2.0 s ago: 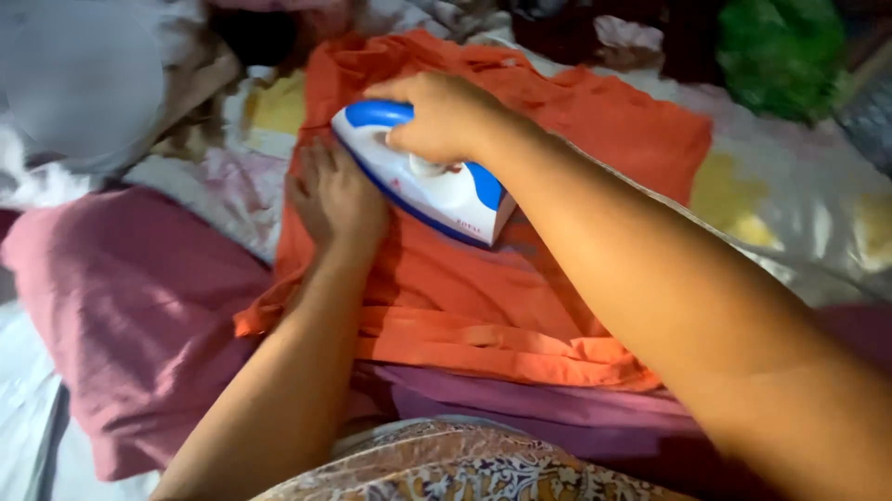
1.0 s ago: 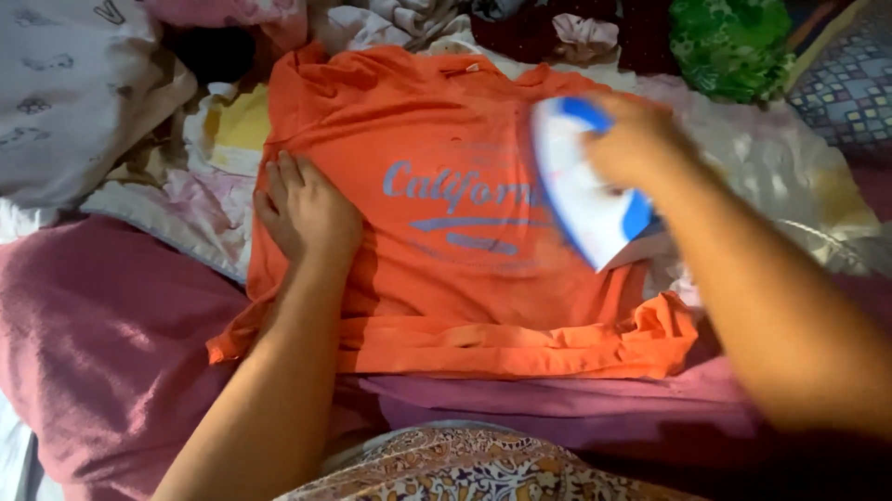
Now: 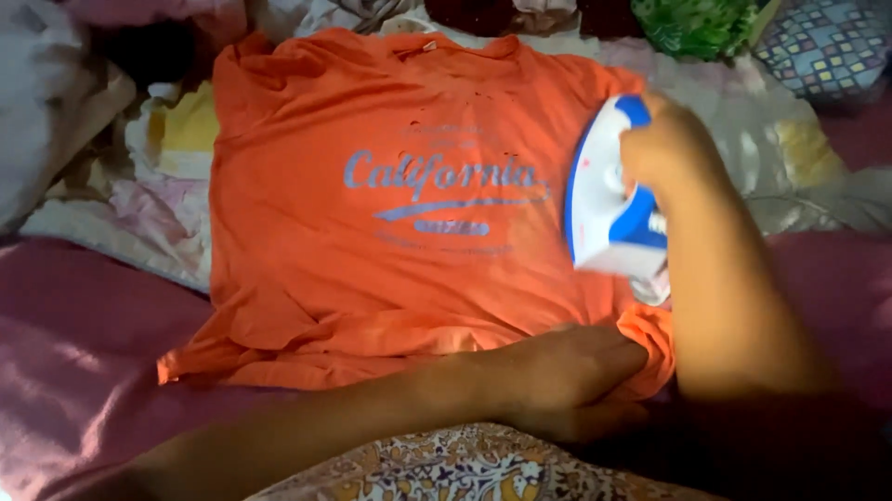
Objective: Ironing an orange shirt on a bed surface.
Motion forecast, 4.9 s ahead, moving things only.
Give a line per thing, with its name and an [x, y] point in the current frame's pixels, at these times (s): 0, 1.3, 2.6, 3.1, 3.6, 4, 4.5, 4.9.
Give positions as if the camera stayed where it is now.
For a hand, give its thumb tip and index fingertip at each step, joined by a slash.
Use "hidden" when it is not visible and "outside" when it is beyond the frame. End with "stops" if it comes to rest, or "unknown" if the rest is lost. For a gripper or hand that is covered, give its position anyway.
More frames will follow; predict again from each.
blue and white iron: [616, 188] [633, 135] [519, 188] [499, 187] [494, 169] [495, 160] [433, 129] [525, 170]
orange California T-shirt: [421, 209] [442, 215] [452, 229] stops
left hand: [641, 427]/[614, 389] [769, 454]/[790, 433] [295, 137]/[259, 100] [293, 142]/[263, 103] [296, 143]/[266, 105] [299, 138]/[272, 103] [301, 141]/[271, 105] [313, 153]/[274, 100]
right hand: [635, 152]/[650, 91] [630, 74]/[644, 77] [512, 167]/[472, 120] [491, 170]/[460, 117] [472, 133]/[460, 84] [479, 121]/[468, 78] [417, 87]/[402, 41] [515, 154]/[479, 100]

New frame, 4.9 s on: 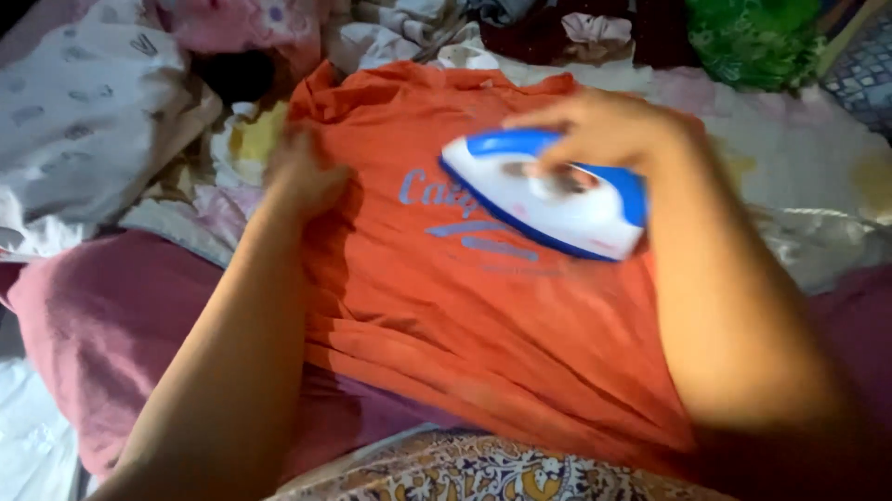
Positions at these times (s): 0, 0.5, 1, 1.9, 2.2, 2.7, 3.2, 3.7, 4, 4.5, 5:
blue and white iron: [549, 195] [507, 200] [451, 179] [452, 155] [630, 165] [622, 173] [519, 218] [537, 235] [650, 224] [440, 250] [443, 257]
left hand: [352, 176]/[321, 129] [303, 155]/[281, 147] [321, 152]/[298, 128] [373, 148]/[348, 118] [373, 142]/[351, 110] [380, 142]/[361, 107] [372, 151]/[357, 117] [357, 148]/[349, 119] [358, 144]/[351, 119] [352, 147]/[348, 124] [322, 144]/[333, 130]
right hand: [538, 179]/[506, 129] [470, 187]/[445, 142] [443, 161]/[421, 119] [460, 115]/[462, 79] [637, 119]/[645, 87] [608, 123]/[606, 77] [525, 180]/[512, 131] [526, 201]/[495, 155] [621, 195]/[587, 156] [465, 231]/[416, 196] [465, 223]/[421, 183]

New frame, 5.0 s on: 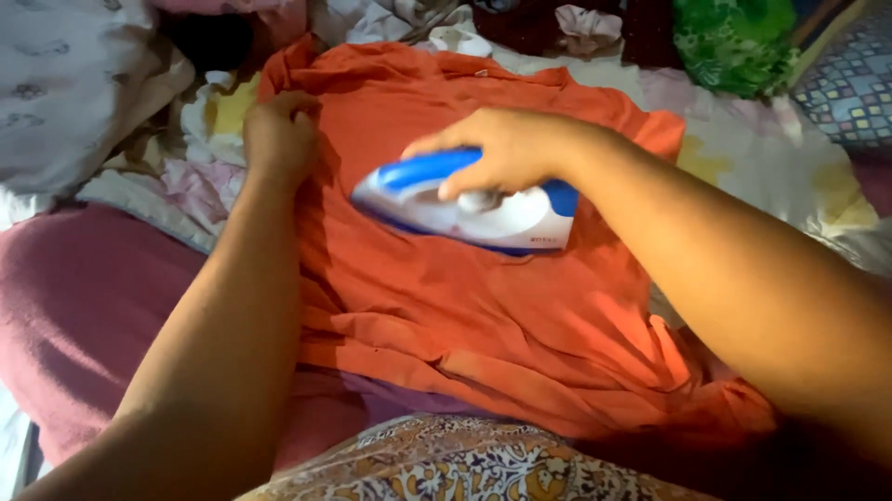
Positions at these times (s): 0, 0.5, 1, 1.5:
blue and white iron: [471, 203] [708, 98] [790, 107] [790, 107]
orange California T-shirt: [467, 231] [460, 223] [473, 225] [546, 81]
left hand: [301, 113]/[314, 99] [307, 112]/[300, 95] [345, 79]/[330, 91] outside
right hand: [455, 200]/[410, 157] [696, 58]/[705, 30] [631, 142]/[639, 145] unknown

